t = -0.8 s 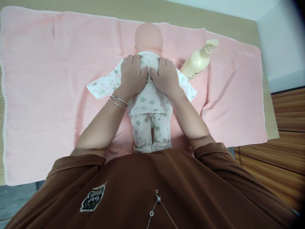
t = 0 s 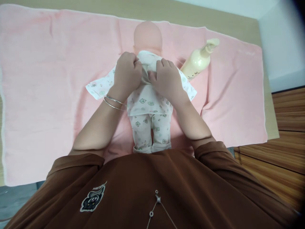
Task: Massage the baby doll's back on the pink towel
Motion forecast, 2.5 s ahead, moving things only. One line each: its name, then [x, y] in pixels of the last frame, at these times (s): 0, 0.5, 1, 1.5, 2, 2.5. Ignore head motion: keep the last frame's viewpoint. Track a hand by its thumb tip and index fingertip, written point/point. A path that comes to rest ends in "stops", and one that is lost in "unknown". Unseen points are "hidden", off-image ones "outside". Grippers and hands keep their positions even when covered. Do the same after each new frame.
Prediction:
left hand: [139, 63]/[142, 66] [147, 72]/[147, 67] [150, 72]/[149, 68] [147, 64]/[143, 64] [146, 57]/[142, 63] [145, 69]/[140, 64]
right hand: [151, 69]/[155, 68] [154, 67]/[154, 67] [153, 61]/[154, 65] [153, 64]/[155, 71] [151, 66]/[154, 69] [152, 67]/[156, 66]

